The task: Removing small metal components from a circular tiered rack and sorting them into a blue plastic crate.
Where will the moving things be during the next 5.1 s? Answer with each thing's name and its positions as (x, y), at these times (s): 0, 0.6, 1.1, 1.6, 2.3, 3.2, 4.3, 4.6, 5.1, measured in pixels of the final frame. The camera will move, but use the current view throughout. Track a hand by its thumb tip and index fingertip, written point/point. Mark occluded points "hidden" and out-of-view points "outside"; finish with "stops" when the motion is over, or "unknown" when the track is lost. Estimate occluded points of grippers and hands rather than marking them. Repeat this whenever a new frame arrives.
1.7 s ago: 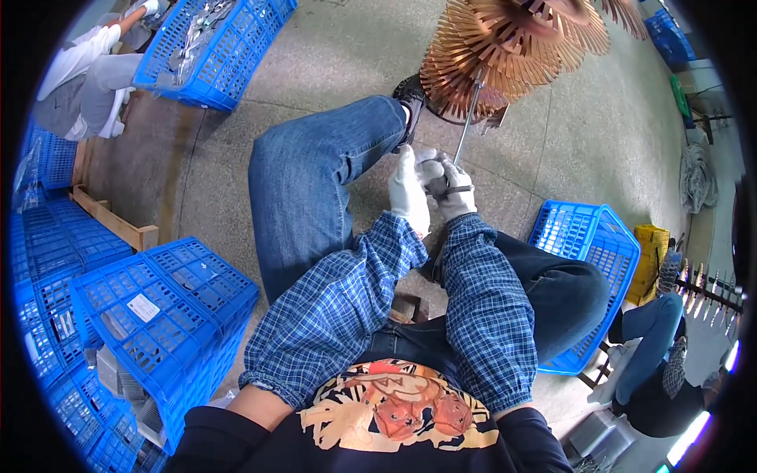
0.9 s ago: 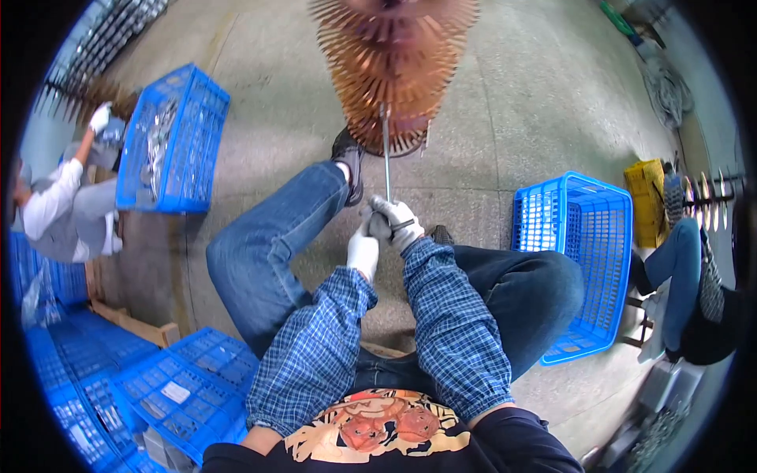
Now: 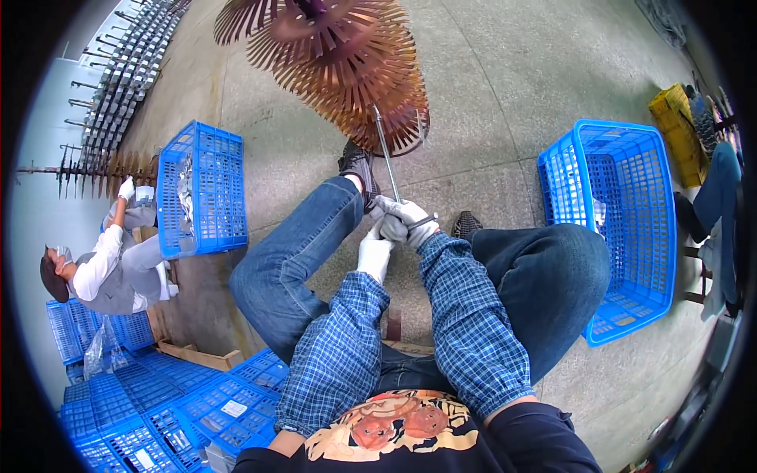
T-handle metal socket wrench: (389, 169) (390, 168) (394, 167) (407, 179) (413, 174) (400, 182) (391, 174) (386, 170) (242, 207)
left hand: (392, 239)/(387, 218) (395, 228)/(392, 207) (393, 231)/(392, 211) (392, 223)/(392, 210) (413, 232)/(404, 237) (389, 229)/(382, 229) (381, 232)/(375, 232) (384, 234)/(377, 232) (234, 184)/(227, 175)
right hand: (384, 198)/(382, 215) (378, 200)/(376, 217) (385, 196)/(379, 211) (425, 168)/(408, 178) (424, 217)/(435, 213) (417, 219)/(425, 217) (404, 225)/(412, 221) (398, 231)/(410, 226) (265, 170)/(283, 146)

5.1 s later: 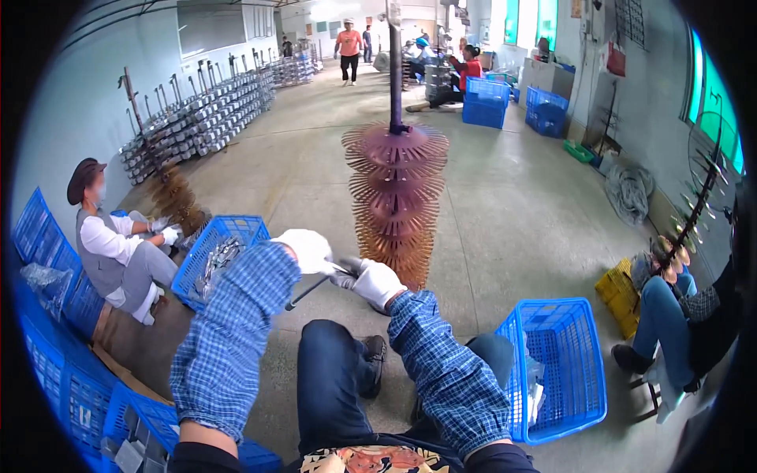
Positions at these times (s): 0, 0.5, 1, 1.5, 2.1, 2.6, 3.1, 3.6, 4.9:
T-handle metal socket wrench: (312, 287) (236, 369) (249, 388) (267, 332) stops
left hand: (331, 269)/(320, 264) (243, 383)/(249, 380) (229, 401)/(242, 402) (198, 314)/(206, 308) (380, 344)/(383, 359) (381, 423)/(372, 423) (387, 417)/(374, 415) (399, 388)/(397, 382) (345, 281)/(350, 280)
right hand: (350, 273)/(358, 267) (510, 324)/(510, 318) (550, 392)/(550, 391) (538, 405)/(541, 403) (541, 402)/(537, 401) (522, 415)/(528, 411) (532, 388)/(535, 376) (573, 284)/(573, 291) (434, 231)/(406, 244)

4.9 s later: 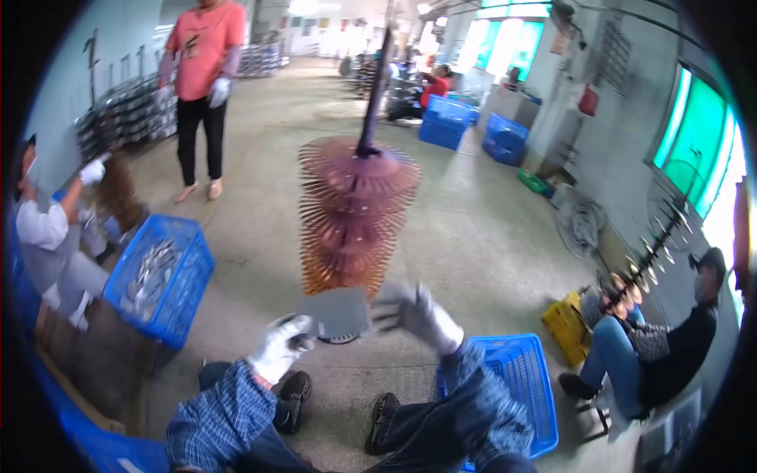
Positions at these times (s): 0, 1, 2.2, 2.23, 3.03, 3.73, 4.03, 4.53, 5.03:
copper-colored circular tiered rack: (351, 225) (351, 225) (351, 225) (351, 225) (351, 225) (351, 225) (351, 225) (351, 225) (370, 255)
thin notched metal plate: (332, 312) (326, 284) (353, 327) (356, 326) (336, 336) (370, 390) (417, 317) (399, 329) (387, 333)
left hand: (309, 327)/(314, 325) (298, 304)/(302, 304) (327, 334)/(329, 334) (325, 333)/(328, 332) (313, 337)/(317, 340) (348, 384)/(359, 395) (385, 440)/(382, 458) (347, 434)/(349, 434) (352, 350)/(366, 332)
right hand: (419, 286)/(383, 294) (534, 175)/(528, 176) (389, 316)/(383, 316) (396, 314)/(389, 312) (513, 409)/(522, 403) (392, 393)/(382, 378) (422, 336)/(422, 327) (400, 341)/(397, 339) (391, 343)/(386, 342)

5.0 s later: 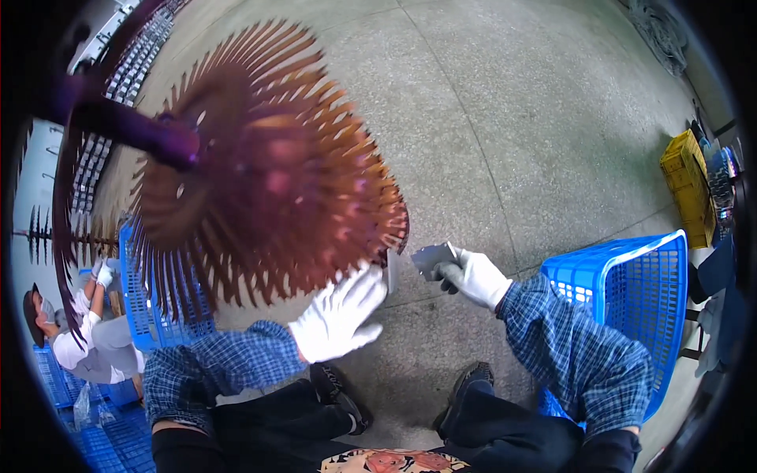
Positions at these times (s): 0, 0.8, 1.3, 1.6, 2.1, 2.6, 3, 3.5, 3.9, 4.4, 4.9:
copper-colored circular tiered rack: (266, 183) (264, 178) (263, 172) (271, 164) (271, 165) (271, 161) (271, 161) (268, 167) (268, 157) (269, 166) (286, 177)
thin notched metal plate: (433, 259) (415, 254) (409, 252) (406, 254) (409, 252) (407, 253) (403, 256) (405, 261) (403, 259) (386, 283) (386, 283)
left hand: (374, 324)/(387, 286) (369, 275)/(374, 251) (368, 274)/(374, 252) (369, 270)/(375, 247) (371, 263)/(383, 239) (372, 260)/(383, 235) (373, 261)/(382, 235) (367, 273)/(375, 248) (360, 264)/(374, 243) (337, 252)/(351, 228) (318, 259)/(344, 241)
right hand: (445, 271)/(438, 265) (420, 263)/(426, 255) (416, 262)/(420, 254) (409, 263)/(415, 248) (408, 265)/(412, 234) (413, 273)/(407, 232) (409, 277)/(404, 236) (406, 300)/(424, 278) (394, 283)/(404, 272) (406, 310)/(408, 304) (617, 341)/(621, 338)

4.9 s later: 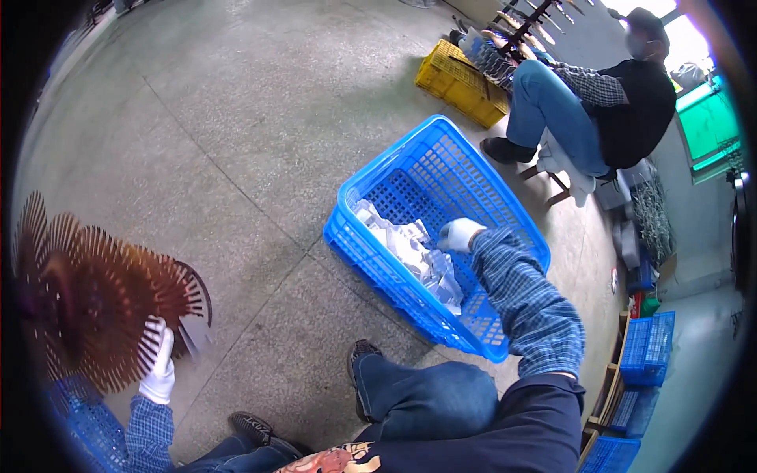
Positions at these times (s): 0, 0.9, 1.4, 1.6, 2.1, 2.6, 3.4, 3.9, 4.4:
copper-colored circular tiered rack: (95, 302) (99, 316) (76, 313) (76, 313) (76, 313) (76, 313) (78, 301) (78, 297) (79, 295)
thin notched metal plate: hidden (387, 235) (416, 206) (364, 248) (225, 337) (221, 334) (212, 310) stops
left hand: (157, 350)/(159, 324) (174, 396)/(176, 371) (201, 405)/(204, 391) (227, 393)/(223, 363) (211, 355)/(219, 347) (209, 356)/(203, 336) (184, 356)/(180, 337) stops
right hand: (441, 243)/(447, 237) (393, 229)/(396, 228) (436, 197)/(432, 197) (385, 212)/(375, 204) (228, 347)/(229, 344) (225, 340)/(228, 343) (216, 318)/(213, 306) stops

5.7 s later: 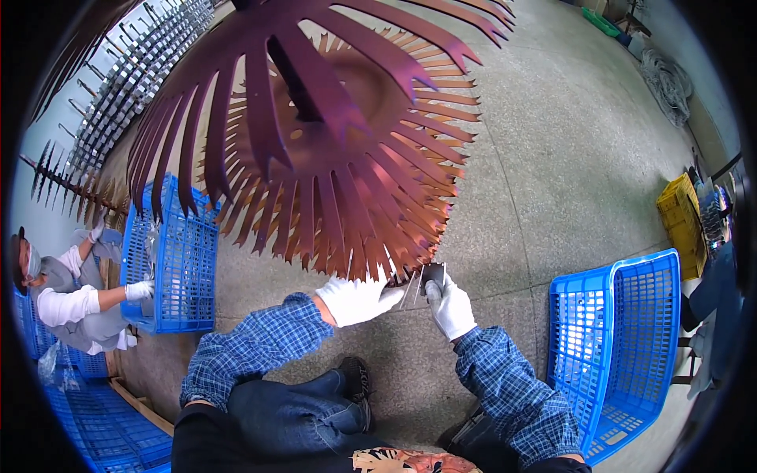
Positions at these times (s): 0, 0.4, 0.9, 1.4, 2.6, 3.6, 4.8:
copper-colored circular tiered rack: (341, 154) (337, 153) (336, 152) (335, 154) (326, 145) (347, 188) (349, 164)
thin notched metal plate: (433, 278) (436, 275) (441, 264) (442, 265) (432, 266) (425, 261) (443, 247)
left hand: (383, 284)/(389, 269) (367, 255)/(377, 242) (385, 281)/(403, 257) (371, 247)/(399, 238) (394, 273)/(407, 248) (379, 274)/(395, 242) (380, 261)/(382, 232)
right hand: (431, 288)/(435, 272) (436, 285)/(437, 275) (442, 279)/(446, 250) (440, 287)/(443, 251) (433, 287)/(440, 247) (425, 275)/(427, 244) unknown

